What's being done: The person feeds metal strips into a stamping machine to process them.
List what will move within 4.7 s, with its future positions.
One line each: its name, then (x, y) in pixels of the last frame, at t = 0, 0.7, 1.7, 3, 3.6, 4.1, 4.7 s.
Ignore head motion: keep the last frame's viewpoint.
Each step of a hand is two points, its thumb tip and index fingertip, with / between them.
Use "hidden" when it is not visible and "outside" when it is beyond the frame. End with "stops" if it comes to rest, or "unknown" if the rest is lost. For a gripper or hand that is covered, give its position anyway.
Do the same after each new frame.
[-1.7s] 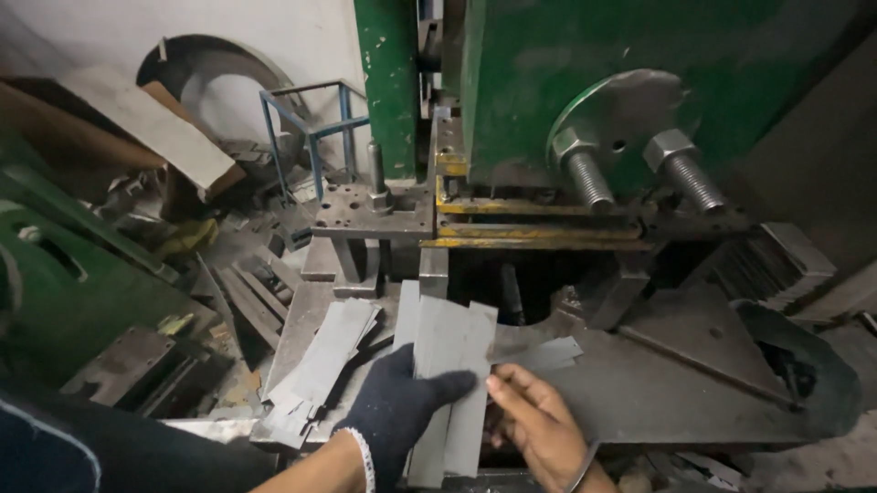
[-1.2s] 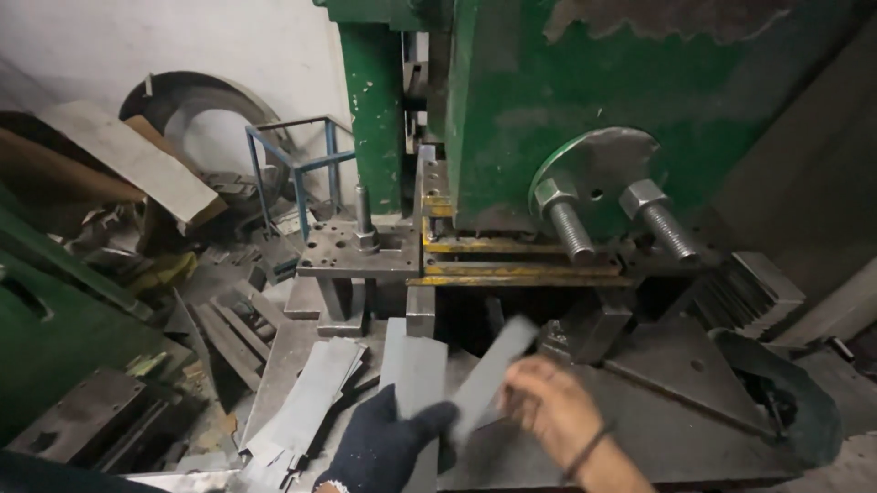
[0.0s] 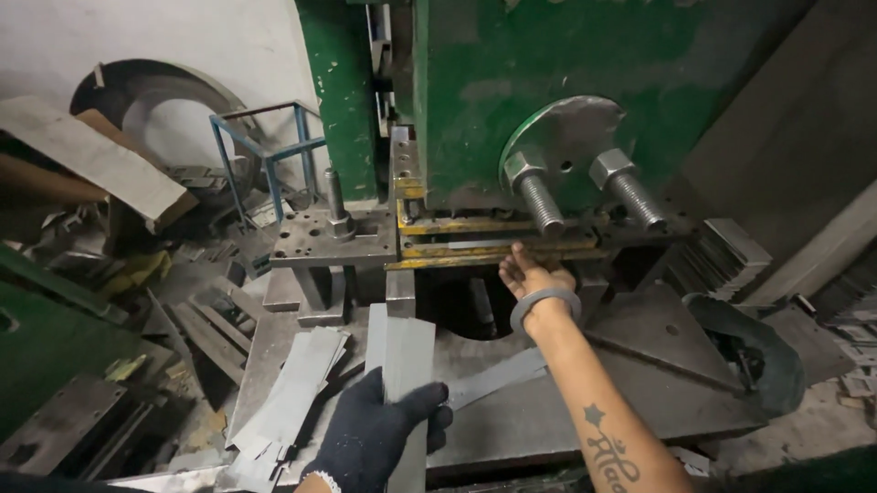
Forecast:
stack of grey metal strips: (404, 386) (397, 398) (402, 402) (404, 406) (393, 400) (393, 393) (396, 394)
grey metal strip: (493, 245) hidden (494, 385) (494, 385) hidden hidden hidden
grey metal strip: hidden hidden hidden hidden (449, 380) (495, 246) (496, 248)
left hand: (439, 387)/(432, 394) (418, 376)/(422, 390) (419, 383)/(422, 387) (422, 394)/(422, 392) (420, 389)/(420, 390) (421, 382)/(420, 391) (427, 386)/(425, 396)
right hand: (516, 247)/(519, 254) (529, 264)/(523, 257) (511, 397)/(509, 407) (496, 399)/(491, 405) (474, 372)/(475, 369) (512, 260)/(514, 256) (513, 257)/(510, 257)

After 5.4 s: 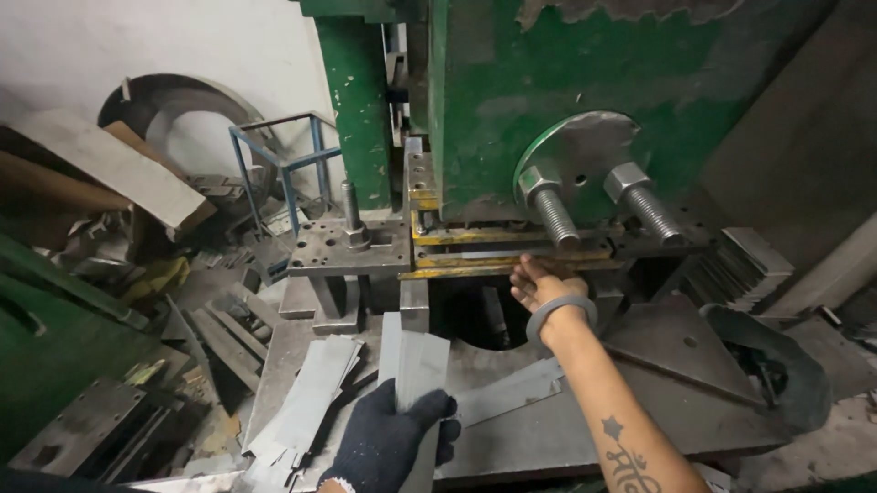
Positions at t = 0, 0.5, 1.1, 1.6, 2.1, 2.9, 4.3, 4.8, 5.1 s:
grey metal strip: (513, 253) (511, 257) (504, 253) (505, 318) (507, 391) (507, 391) hidden hidden hidden
grey metal strip: hidden hidden hidden hidden hidden (510, 278) (502, 250) (497, 246) (507, 251)
right hand: (525, 259)/(528, 264) (528, 262)/(529, 267) (527, 262)/(526, 264) (543, 264)/(535, 263) (528, 389)/(530, 395) (529, 287)/(533, 286) (523, 256)/(524, 259) (518, 255)/(522, 258) (525, 258)/(529, 261)

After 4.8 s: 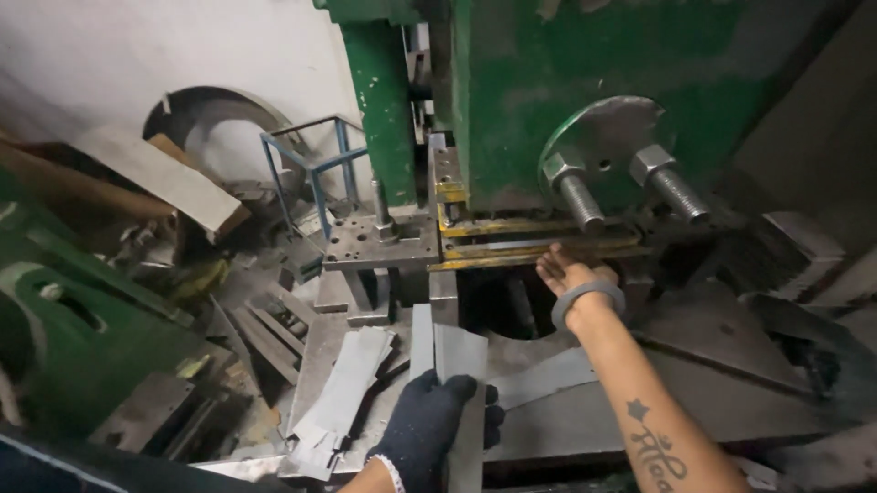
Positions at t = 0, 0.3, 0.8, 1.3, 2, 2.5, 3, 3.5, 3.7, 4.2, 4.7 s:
stack of grey metal strips: (448, 392) (453, 392) (443, 387) (447, 389) (456, 398) (447, 390) (440, 389) (426, 381) (417, 379) (438, 374) (442, 373)
grey metal strip: (532, 244) (541, 249) (550, 290) (558, 336) (550, 378) hidden hidden hidden hidden hidden hidden
grey metal strip: hidden hidden (472, 407) (474, 400) (487, 423) (538, 274) (537, 267) (529, 266) (527, 265) (537, 265) (534, 263)
left hand: (470, 383)/(480, 385) (464, 386)/(478, 390) (474, 381)/(478, 381) (473, 377)/(474, 376) (491, 397)/(485, 390) (466, 362)/(473, 370) (455, 366)/(463, 367) (429, 354)/(441, 362) (417, 354)/(439, 363) (447, 356)/(455, 358) (467, 364)/(464, 361)
right hand: (554, 253)/(557, 256) (560, 256)/(564, 259) (581, 266)/(571, 259) (581, 343)/(579, 345) (511, 403)/(508, 400) (560, 289)/(561, 288) (549, 274)/(554, 277) (571, 278)/(555, 269) (575, 283)/(555, 273) (556, 272)/(555, 274) (558, 272)/(559, 271)

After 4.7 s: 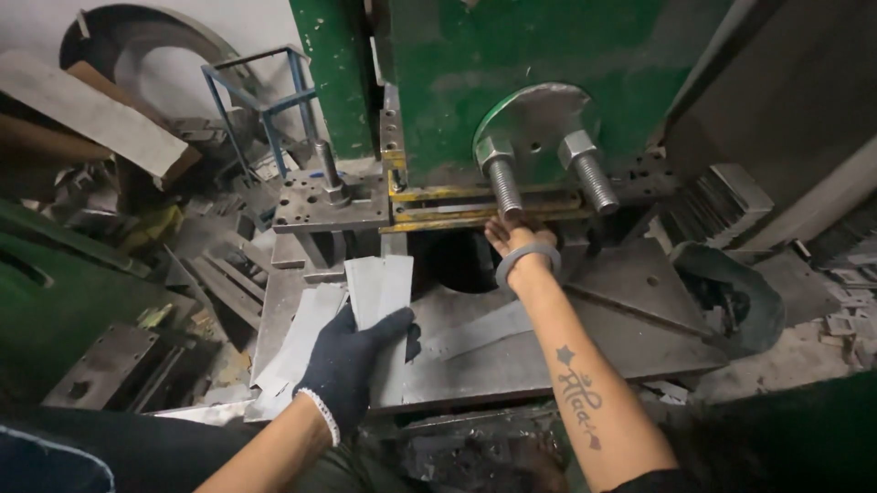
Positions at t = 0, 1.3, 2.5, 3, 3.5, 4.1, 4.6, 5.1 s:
stack of grey metal strips: (381, 326) (388, 321) (383, 333) (395, 336) (392, 331) (399, 325) (390, 332) (391, 336)
grey metal strip: (484, 207) (500, 319) hidden hidden hidden hidden hidden hidden
grey metal strip: hidden (426, 343) (487, 209) (489, 213) (492, 218) (507, 325) hidden hidden
grey metal strip: hidden hidden hidden hidden hidden (425, 345) (490, 216) (488, 210)
left hand: (404, 316)/(404, 312) (412, 324)/(415, 322) (395, 314)/(403, 318) (394, 312)/(414, 318) (401, 315)/(406, 308) (428, 326)/(418, 319) (403, 313)/(408, 308) (400, 314)/(408, 314)
right hand: (507, 216)/(508, 214) (450, 328)/(446, 329) (506, 215)/(509, 215) (506, 223)/(515, 214) (516, 223)/(513, 225) (465, 328)/(460, 335) (516, 229)/(517, 223) (529, 221)/(510, 215)

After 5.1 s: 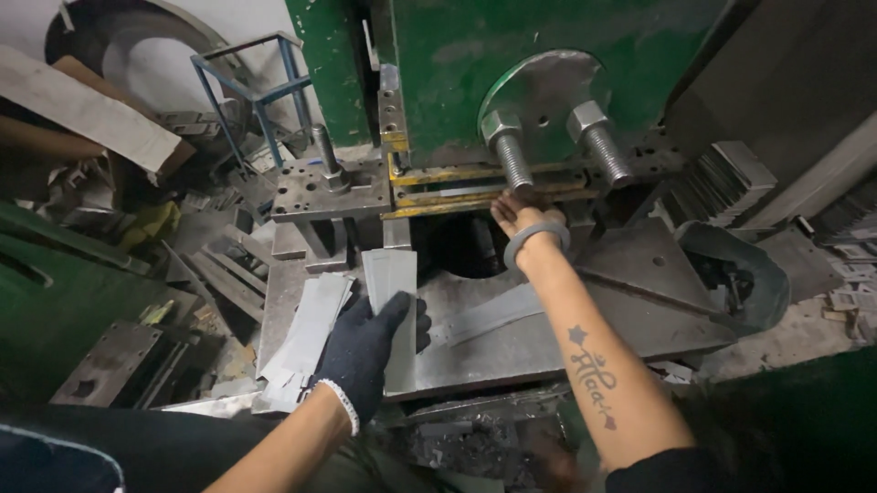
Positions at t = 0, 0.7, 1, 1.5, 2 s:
grey metal strip: (488, 189) (490, 244) (491, 268) (492, 309) (508, 302)
grey metal strip: hidden hidden hidden (415, 319) (451, 296)
left hand: (402, 296)/(410, 296) (405, 305)/(419, 305) (413, 305)/(421, 304) (412, 305)/(417, 301) (416, 305)/(423, 312)
right hand: (530, 199)/(511, 193) (515, 201)/(515, 199) (531, 201)/(520, 194) (512, 306)/(511, 310) (464, 295)/(466, 294)

